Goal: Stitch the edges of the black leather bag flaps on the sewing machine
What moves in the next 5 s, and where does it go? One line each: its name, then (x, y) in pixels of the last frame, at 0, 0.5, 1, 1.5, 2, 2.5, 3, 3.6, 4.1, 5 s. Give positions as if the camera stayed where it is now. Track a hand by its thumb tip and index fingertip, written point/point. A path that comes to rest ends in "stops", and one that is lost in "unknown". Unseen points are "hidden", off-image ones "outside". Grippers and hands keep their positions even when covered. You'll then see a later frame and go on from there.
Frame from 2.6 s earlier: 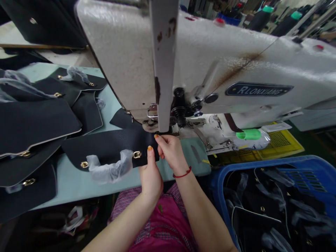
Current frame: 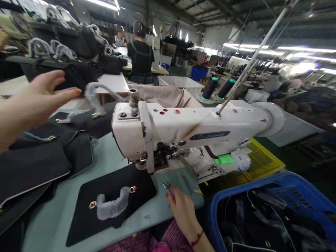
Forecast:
black leather flap with wrapped handle: (104, 118) (117, 133) stops
black leather flap with wrapped handle: (113, 199) (112, 201) (99, 203) (101, 203) (109, 196) (115, 192) (113, 192) (110, 193) (110, 190) (116, 183)
left hand: (93, 93)/(73, 72) (117, 233)/(116, 210) (123, 196)/(129, 187) (121, 197)/(129, 185) (125, 189)/(129, 172) (127, 188)/(128, 175) (126, 187)/(128, 172) (125, 187)/(129, 170) (125, 182)/(127, 169) (130, 190)/(133, 163)
right hand: (170, 195)/(169, 188) (145, 184)/(143, 183) (143, 184)/(139, 189) (143, 184)/(143, 192) (142, 176)/(142, 186) (145, 191)/(142, 198) (144, 193)/(142, 199) (144, 187)/(140, 191) (143, 191)/(144, 196) (145, 184)/(149, 191)

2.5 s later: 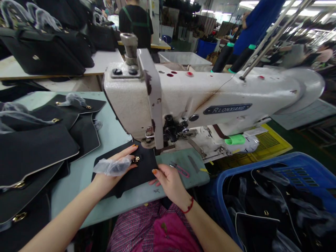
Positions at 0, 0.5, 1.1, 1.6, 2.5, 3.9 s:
black leather flap with wrapped handle: (125, 170) (122, 170) (120, 171) (119, 168) (125, 162) (112, 171)
left hand: (136, 166)/(135, 155) (134, 166)/(135, 152) (134, 166)/(136, 150) (133, 161)/(134, 149) (138, 169)/(139, 144) unknown
right hand: (153, 169)/(151, 175) (153, 171)/(151, 176) (152, 165)/(148, 169) (151, 169)/(153, 174) (153, 163)/(156, 170) (151, 166)/(152, 181)

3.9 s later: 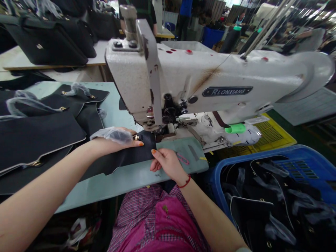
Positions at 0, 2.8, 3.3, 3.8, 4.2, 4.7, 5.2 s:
black leather flap with wrapped handle: (117, 154) (114, 148) (125, 142) (122, 143) (124, 143) (122, 143) (122, 141)
right hand: (152, 149)/(154, 164) (152, 139)/(155, 153) (152, 134)/(154, 150) (154, 137)/(154, 149) (156, 139)/(153, 146) (154, 139)/(154, 145) (154, 136)/(152, 142)

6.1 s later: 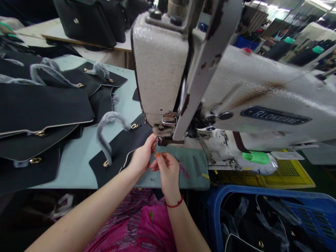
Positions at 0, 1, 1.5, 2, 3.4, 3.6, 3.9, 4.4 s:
black leather flap with wrapped handle: (123, 147) (131, 175) (146, 165) (146, 184) (146, 181) (147, 177) (148, 170) (148, 159)
left hand: (156, 135)/(155, 146) (154, 129)/(156, 123) (137, 134)/(141, 129) (148, 160)/(151, 161) (152, 151)/(151, 153) (152, 148)/(152, 148) (152, 142)/(153, 145) (152, 133)/(152, 134)
right hand: (158, 153)/(155, 160) (152, 143)/(155, 158) (158, 155)/(164, 166) (151, 174)/(150, 176) (155, 164)/(155, 176) (155, 159)/(156, 170) (155, 152)/(156, 163) (156, 143)/(154, 152)

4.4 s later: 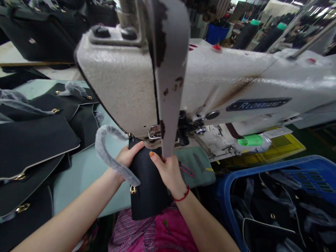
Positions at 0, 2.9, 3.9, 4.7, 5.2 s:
black leather flap with wrapped handle: (149, 172) (132, 157) (128, 149) (128, 152) (141, 156)
right hand: (152, 153)/(153, 163) (153, 147)/(149, 158) (148, 148)/(143, 157) (144, 152)/(143, 162) (153, 157)/(154, 168)

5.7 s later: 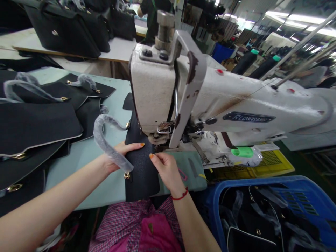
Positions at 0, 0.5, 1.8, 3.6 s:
black leather flap with wrapped handle: (141, 150) (140, 149) (143, 153) (141, 142)
left hand: (145, 145)/(145, 141) (144, 141)/(147, 138) (150, 153)/(149, 147) unknown
right hand: (151, 155)/(150, 165) (151, 150)/(155, 162) (166, 147)/(168, 150) (154, 157)/(152, 165)

